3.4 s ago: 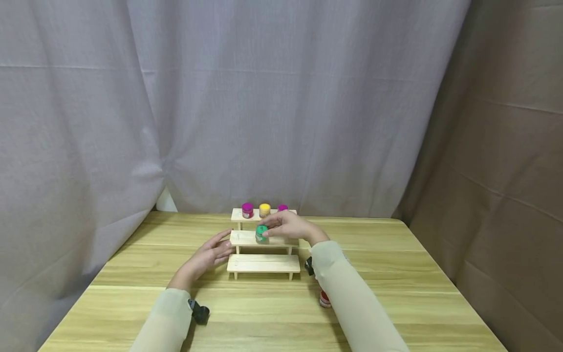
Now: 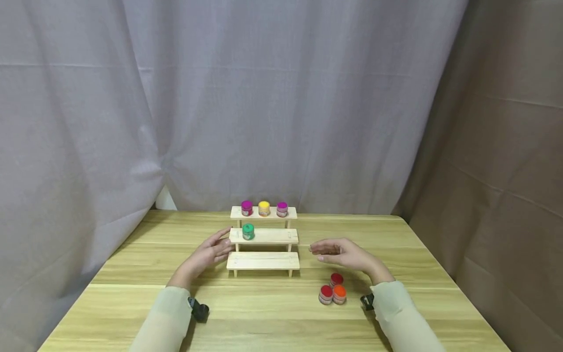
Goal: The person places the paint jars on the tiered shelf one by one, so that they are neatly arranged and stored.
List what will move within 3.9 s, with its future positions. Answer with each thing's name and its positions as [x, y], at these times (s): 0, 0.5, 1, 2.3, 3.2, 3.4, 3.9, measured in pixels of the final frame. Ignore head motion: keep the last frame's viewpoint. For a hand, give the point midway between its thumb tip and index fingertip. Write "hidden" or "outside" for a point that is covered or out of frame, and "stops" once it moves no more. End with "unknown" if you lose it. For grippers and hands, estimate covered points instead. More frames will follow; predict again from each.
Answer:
red paint jar: [337, 281] [337, 281] [336, 280] [335, 280] [333, 265] [328, 258] [310, 240]
right hand: [324, 251] [345, 271] [345, 276] [345, 277] [342, 262] [337, 255] [320, 237]

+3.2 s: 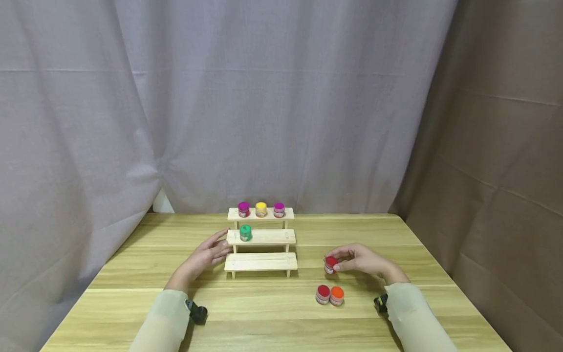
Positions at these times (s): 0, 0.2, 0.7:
red paint jar: [331, 264] [326, 258] [308, 240]
right hand: [339, 262] [335, 255] [317, 237]

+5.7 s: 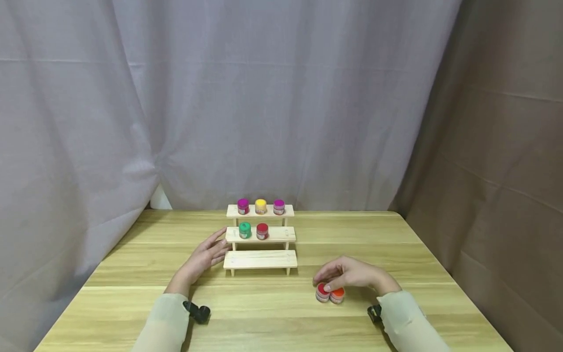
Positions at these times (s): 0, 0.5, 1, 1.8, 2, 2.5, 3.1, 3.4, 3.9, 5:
red paint jar: [323, 292] [323, 292] [323, 292] [323, 282] [321, 277] [314, 262] [306, 251] [299, 244] [290, 238] [282, 232]
right hand: [329, 283] [333, 290] [332, 290] [331, 278] [330, 273] [323, 259] [314, 247] [308, 240] [299, 233] [291, 228]

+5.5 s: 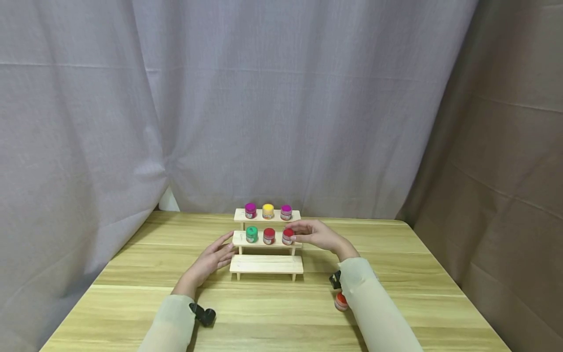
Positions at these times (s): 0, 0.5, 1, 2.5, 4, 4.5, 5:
right hand: [299, 232] [301, 232] [303, 232] [338, 272] [351, 297] [350, 294] [348, 288]

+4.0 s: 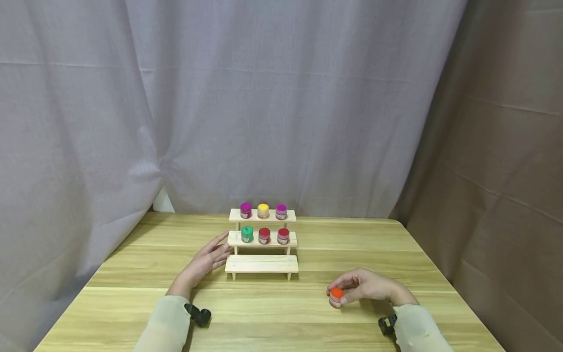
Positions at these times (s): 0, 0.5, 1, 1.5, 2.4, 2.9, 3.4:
orange paint jar: [336, 297] [336, 295] [334, 290] [322, 274] [280, 264] [260, 264] [251, 263]
right hand: [345, 294] [345, 292] [343, 286] [331, 270] [289, 262] [268, 261] [259, 260]

